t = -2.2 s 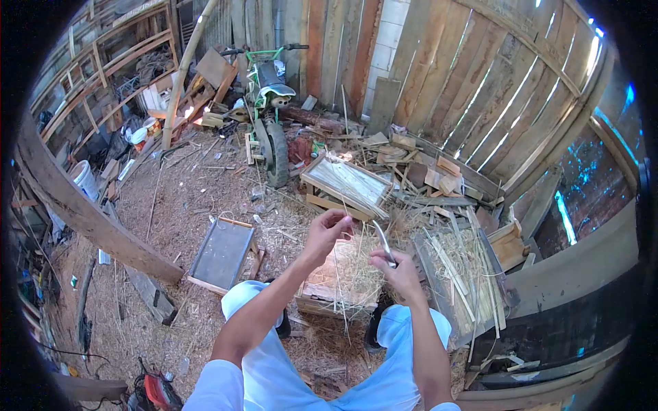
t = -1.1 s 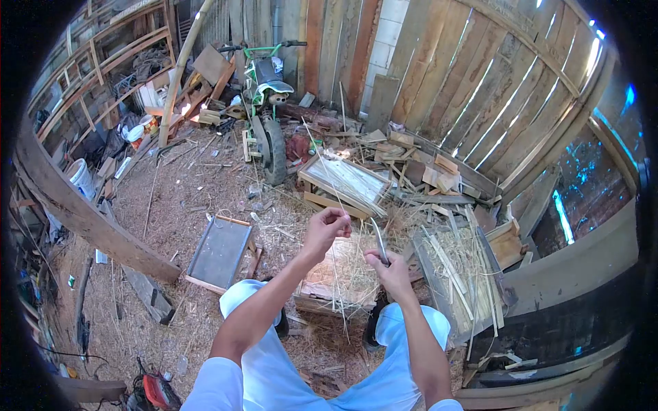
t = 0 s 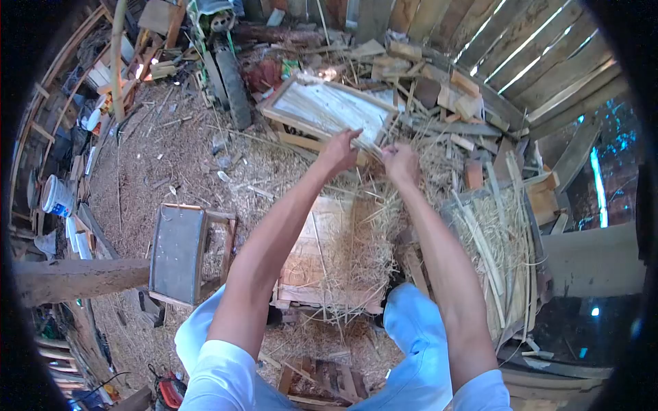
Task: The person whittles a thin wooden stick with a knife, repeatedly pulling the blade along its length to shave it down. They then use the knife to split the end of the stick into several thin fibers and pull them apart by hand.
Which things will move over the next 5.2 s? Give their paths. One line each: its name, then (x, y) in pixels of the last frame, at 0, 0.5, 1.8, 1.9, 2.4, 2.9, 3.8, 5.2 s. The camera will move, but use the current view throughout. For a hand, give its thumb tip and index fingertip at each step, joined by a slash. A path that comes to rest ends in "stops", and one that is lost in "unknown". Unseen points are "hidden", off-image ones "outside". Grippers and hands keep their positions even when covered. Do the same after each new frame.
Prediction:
knife with a black handle: (394, 139) (431, 100) (367, 300) (365, 303) (412, 310) hidden hidden (377, 381)
thin pale wooden stick: (347, 130) hidden (315, 211) (331, 235) (400, 254) hidden hidden hidden
flat wooden stick: hidden hidden hidden hidden hidden (494, 270) (470, 233) (305, 358)
left hand: (354, 143)/(360, 125) (343, 175)/(343, 170) (326, 274)/(326, 261) (343, 286)/(343, 267) (383, 291)/(384, 268) (443, 280)/(445, 260) (475, 228)/(472, 201) (297, 361)/(290, 347)
right hand: (386, 149)/(387, 148) (433, 108)/(423, 104) (339, 314)/(336, 305) (345, 317)/(342, 311) (404, 318)/(401, 309) (501, 280)/(499, 276) (490, 296)/(491, 281) (372, 393)/(375, 350)

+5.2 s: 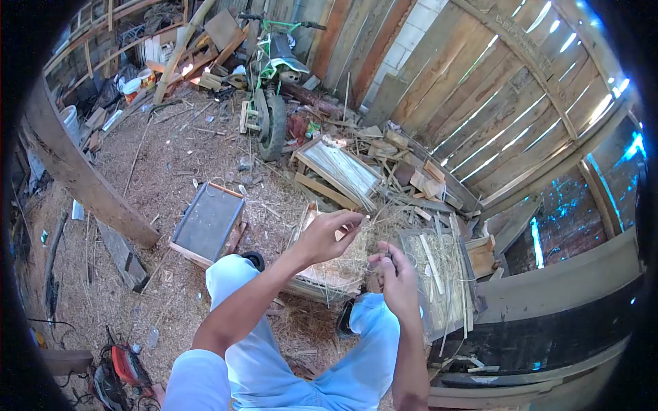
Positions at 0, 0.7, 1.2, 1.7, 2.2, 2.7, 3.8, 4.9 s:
knife with a black handle: (387, 252) (368, 237) (385, 245) (380, 261) (398, 254) (396, 233) (377, 226) (375, 226)
flat wooden stick: (365, 225) (357, 247) (337, 229) (328, 207) (369, 213) (374, 242) (364, 246) (361, 238)
left hand: (360, 228)/(361, 219) (354, 250)/(359, 239) (332, 183)/(329, 176) (287, 149)/(283, 144) (384, 250)/(393, 237) (370, 248)/(372, 236) (367, 247)/(366, 236) (363, 241)/(364, 228)
right hand: (387, 251)/(385, 238) (370, 262)/(370, 251) (381, 256)/(383, 248) (378, 268)/(381, 261) (394, 248)/(396, 255) (393, 257)/(391, 243) (380, 252)/(382, 235) (379, 250)/(380, 233)

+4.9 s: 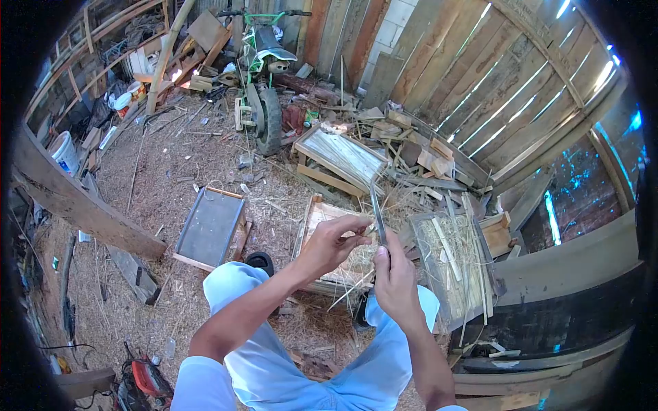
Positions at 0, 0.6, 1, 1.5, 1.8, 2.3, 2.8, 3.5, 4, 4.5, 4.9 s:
knife with a black handle: (378, 221) (387, 216) (398, 203) (394, 197) (404, 204) (464, 236) (411, 218) (374, 229) (372, 228) (373, 245) (381, 240)
flat wooden stick: (365, 234) (364, 233) (351, 241) (349, 243) (347, 242) (349, 234) (368, 227) (364, 247) (366, 248) (357, 252) (364, 249)
thin curved wood sliver: hidden hidden hidden hidden (369, 228) (416, 241) hidden hidden hidden hidden hidden
left hand: (367, 238)/(366, 223) (366, 238)/(368, 226) (365, 229)/(360, 219) (366, 227)/(361, 218) (363, 224)/(360, 217) (363, 214)/(360, 208) (371, 229)/(370, 222) (367, 241)/(364, 235) (367, 242)/(364, 233) (466, 176)/(467, 141) (452, 192)/(461, 158)
right hand: (385, 248)/(386, 227) (377, 227)/(380, 225) (384, 218)/(383, 217) (375, 213)/(373, 225) (386, 221)/(382, 236) (450, 238)/(446, 243) (406, 242)/(404, 231) (377, 255)/(380, 259) (376, 257)/(385, 259) (375, 261)/(382, 263) (382, 255)/(388, 257)

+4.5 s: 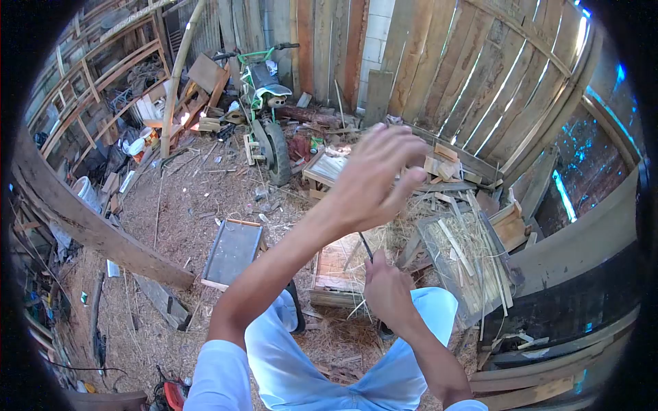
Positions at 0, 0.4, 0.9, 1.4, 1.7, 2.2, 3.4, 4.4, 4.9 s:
knife with a black handle: (366, 247) (373, 242) (363, 235) (354, 226) (371, 225) (375, 232) (367, 233) (374, 233) (383, 227)
flat wooden stick: (353, 255) (358, 251) (352, 250) (350, 246) (362, 249) (367, 252) (364, 250) (371, 256) (378, 250)
left hand: (416, 171)/(417, 141) (422, 189)/(430, 157) (426, 185)/(435, 153) (418, 135)/(422, 109) (345, 229)/(348, 211) (362, 253)/(366, 244) (364, 257)/(366, 248) (370, 262)/(373, 252) (366, 256)/(375, 244)
right hand: (369, 260)/(377, 262) (375, 254)/(382, 257) (366, 246)/(373, 249) (360, 244)/(368, 245) (378, 244)/(384, 245) (377, 254)/(380, 240) (372, 259)/(373, 234) (375, 259)/(382, 241) (380, 251)/(383, 236)

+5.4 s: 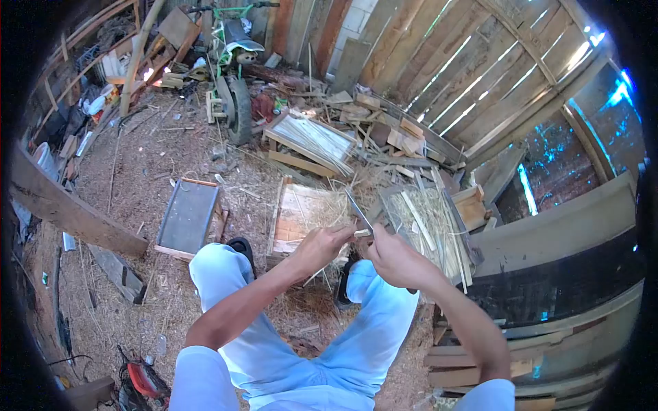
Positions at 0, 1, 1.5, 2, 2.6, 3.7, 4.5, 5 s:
knife with a black handle: (361, 215) (366, 207) (356, 188) (344, 184) (336, 210) (345, 199) (335, 189) (350, 185)
flat wooden stick: (357, 234) (359, 225) (346, 212) (335, 209) (322, 222) (330, 216) (324, 220) (330, 215)
left hand: (345, 239)/(351, 232) (344, 233)/(354, 223) (341, 216)/(343, 209) (333, 199)/(327, 190) (412, 169)/(419, 133) (429, 154)/(440, 130) (390, 126)/(389, 113) (307, 189)/(306, 166)
right hand: (372, 242)/(381, 241) (371, 233)/(376, 233) (353, 212)/(358, 215) (348, 209)/(357, 211) (333, 205)/(340, 202) (347, 200)/(350, 200) (341, 205)/(346, 206) (356, 206)/(361, 204)

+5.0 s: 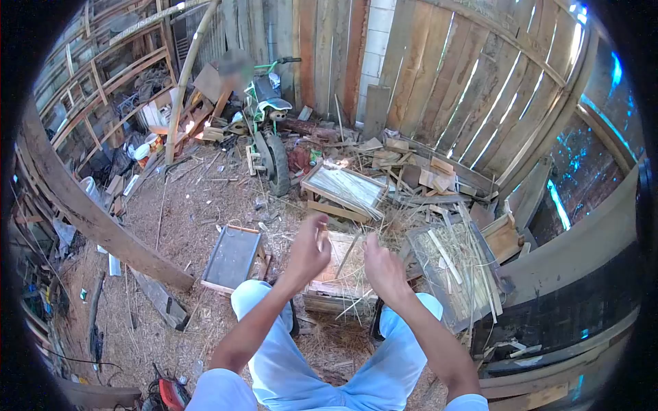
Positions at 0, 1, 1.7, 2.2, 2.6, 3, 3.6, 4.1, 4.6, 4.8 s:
knife with a black handle: (364, 228) (363, 257) (360, 259) (361, 256) (365, 255) (370, 238) (380, 225) (367, 217) (354, 211) (353, 216)
flat wooden stick: (347, 255) (359, 267) (364, 271) (362, 271) (370, 271) (370, 253) (371, 249) (360, 253) (350, 250) (348, 253)
left hand: (327, 234)/(325, 215) (356, 273)/(359, 259) (355, 276)/(361, 262) (353, 277)/(363, 265) (361, 282)/(368, 273) (364, 258)/(366, 253) (384, 260)/(376, 243) (368, 227)/(363, 218) (352, 227)/(344, 223) (350, 233)/(341, 228)
right hand: (369, 246)/(374, 244) (376, 276)/(370, 259) (373, 278)/(367, 258) (374, 282)/(373, 263) (378, 283)/(383, 269) (375, 261)/(383, 249) (367, 235)/(385, 220) (387, 217)/(376, 230) (451, 274)/(454, 265) (464, 258)/(470, 250)

